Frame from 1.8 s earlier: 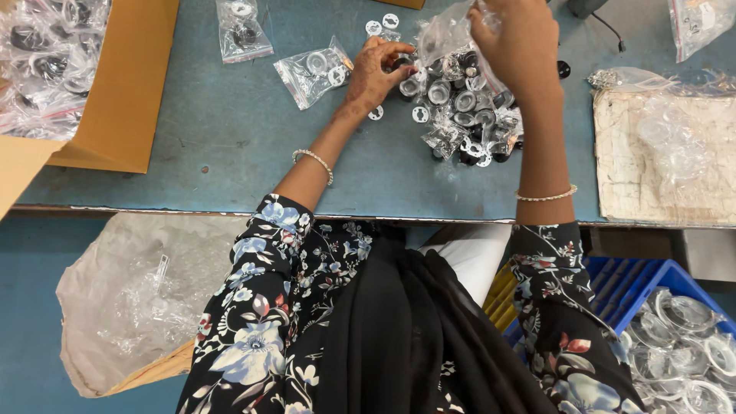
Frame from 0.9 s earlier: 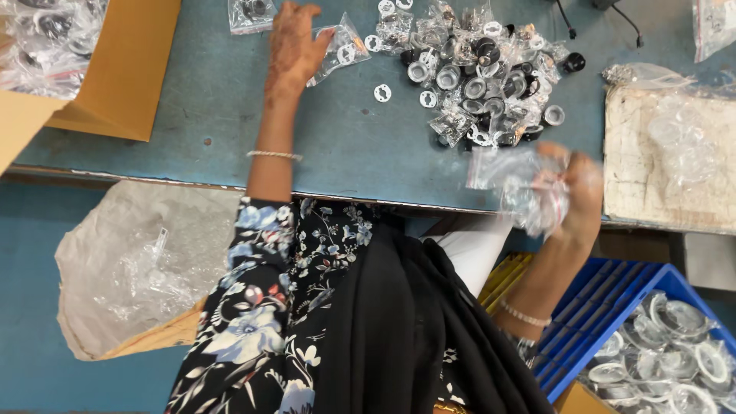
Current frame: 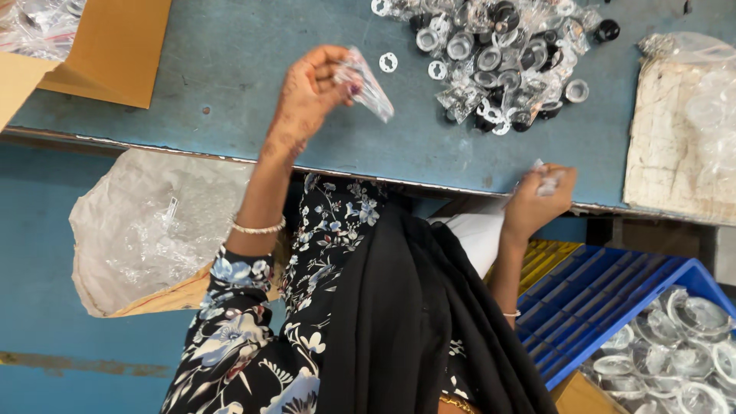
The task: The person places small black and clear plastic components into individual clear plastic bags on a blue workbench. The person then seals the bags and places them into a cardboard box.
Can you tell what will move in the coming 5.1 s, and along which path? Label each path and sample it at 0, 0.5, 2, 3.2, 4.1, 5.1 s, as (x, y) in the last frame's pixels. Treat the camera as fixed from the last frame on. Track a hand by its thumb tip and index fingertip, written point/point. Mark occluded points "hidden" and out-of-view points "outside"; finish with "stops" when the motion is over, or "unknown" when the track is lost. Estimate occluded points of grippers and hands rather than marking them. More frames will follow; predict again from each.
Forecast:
crumpled empty clear zip bags: (545, 179) (427, 204) (446, 208) (540, 57) (543, 7) (543, 8)
clear zip bag with white disc and parts: (365, 84) (407, 129) (424, 152) outside outside outside
left hand: (356, 82)/(354, 59) (416, 151)/(420, 144) (427, 173)/(419, 173) outside outside outside
right hand: (539, 166)/(541, 166) (402, 174)/(412, 159) (439, 172)/(438, 180) outside outside outside

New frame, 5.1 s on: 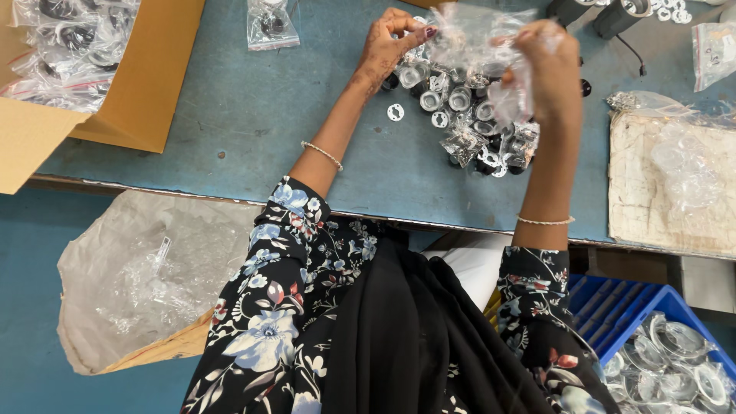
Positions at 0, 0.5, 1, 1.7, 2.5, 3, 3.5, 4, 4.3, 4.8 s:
crumpled empty clear zip bags: (514, 90) (590, 172) (563, 200) (434, 215) (430, 235) (426, 236) (435, 216) (478, 190) (526, 117) (506, 114)
clear zip bag with black cap and parts: (271, 23) (293, 25) (316, 27) (399, 177) (407, 180) (409, 184) (410, 182) (483, 113) (486, 69) (477, 67)
right hand: (521, 33)/(518, 36) (621, 166)/(628, 160) (550, 194)/(572, 196) (415, 201)/(421, 202) (421, 200)/(415, 201) (423, 199)/(416, 205) (425, 201)/(424, 207) (491, 143)/(483, 144) (530, 63)/(524, 73) (500, 84)/(506, 82)

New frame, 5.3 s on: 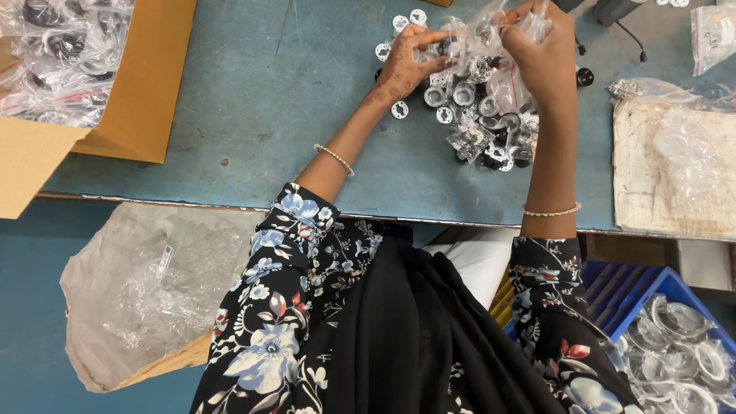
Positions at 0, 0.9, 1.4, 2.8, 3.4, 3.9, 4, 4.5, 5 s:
crumpled empty clear zip bags: (508, 78) (503, 66) (499, 61) (526, 125) (325, 190) (221, 211) (215, 199) hidden hidden
left hand: (454, 67)/(450, 36) (445, 38)/(445, 25) (443, 29)/(436, 18) (478, 69)/(472, 16) (326, 203)/(325, 166) (217, 205)/(214, 197) (208, 193)/(203, 184) (237, 176)/(233, 169) (240, 171)/(233, 164)
right hand: (506, 34)/(506, 25) (525, 12)/(527, 13) (522, 9)/(529, 0) (569, 89)/(541, 109) (331, 200)/(325, 165) (245, 227)/(253, 213) (247, 217)/(253, 217) (240, 212)/(246, 225) (241, 214)/(248, 229)

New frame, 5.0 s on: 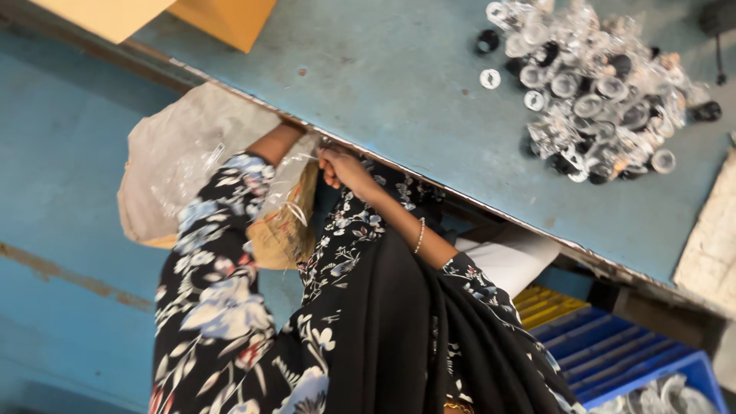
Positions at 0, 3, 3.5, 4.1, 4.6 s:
bunch of filled clear zip bags: hidden hidden hidden (412, 61) (407, 81)
right hand: (322, 149)/(323, 166) (597, 216)/(582, 218) (598, 225)/(583, 224) (574, 226)/(564, 224) (509, 198)/(532, 176)

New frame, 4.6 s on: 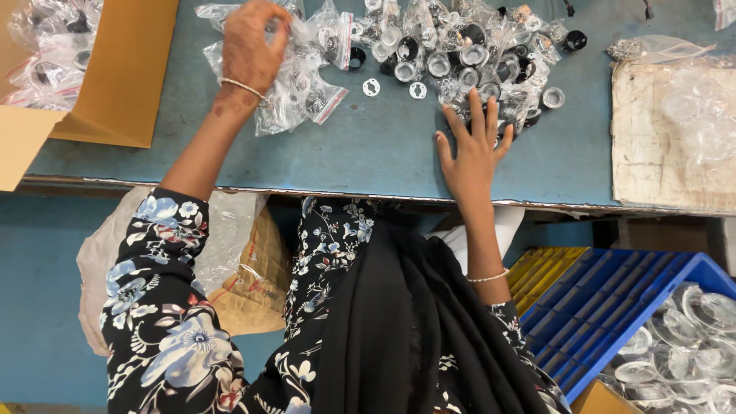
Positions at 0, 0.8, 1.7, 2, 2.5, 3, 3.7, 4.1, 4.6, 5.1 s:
bunch of filled clear zip bags: (287, 71) (277, 87) stops
small clear zip bag with black cap: hidden (430, 157) (418, 143) (417, 149) (426, 154) (433, 176) (418, 160) (439, 132) (438, 102) (444, 67)
left hand: (284, 24)/(285, 21) (412, 159)/(407, 142) (414, 163)/(414, 158) (418, 172)/(414, 171) (413, 168)/(403, 161) (440, 174)/(424, 177) (408, 143)/(395, 141) (414, 110)/(414, 103) (395, 109)/(399, 99) (406, 116)/(404, 94)
right hand: (436, 136)/(444, 109) (445, 149)/(442, 157) (418, 164)/(421, 164) (429, 160)/(417, 165) (425, 168)/(426, 176) (447, 172)/(438, 183) (434, 176)/(442, 187) (460, 157)/(435, 144) (467, 86)/(460, 82) (468, 42)/(464, 39)

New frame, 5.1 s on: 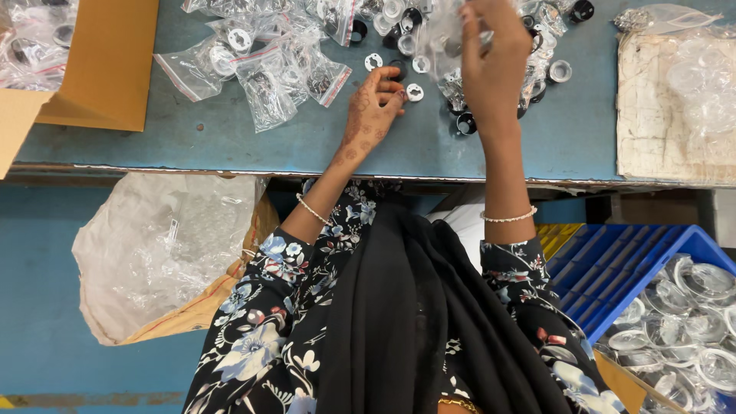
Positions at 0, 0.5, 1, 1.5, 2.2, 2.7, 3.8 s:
small clear zip bag with black cap: (443, 40) (443, 57) (483, 56) (553, 118) (433, 201) (435, 200) (450, 187)
small clear zip bag of parts: (327, 80) (327, 80) (327, 80) (322, 70) (411, 119) (415, 124) (447, 105)
left hand: (401, 94)/(398, 71) (411, 82)/(419, 65) (418, 70)/(418, 73) (322, 69)/(320, 65) (403, 137)/(410, 137) (413, 147)/(414, 145) (420, 92)/(410, 103)
right hand: (468, 13)/(464, 10) (488, 20)/(474, 29) (540, 23)/(527, 30) (588, 72)/(579, 80) (411, 147)/(408, 153) (425, 144)/(416, 159) (469, 123)/(448, 123)

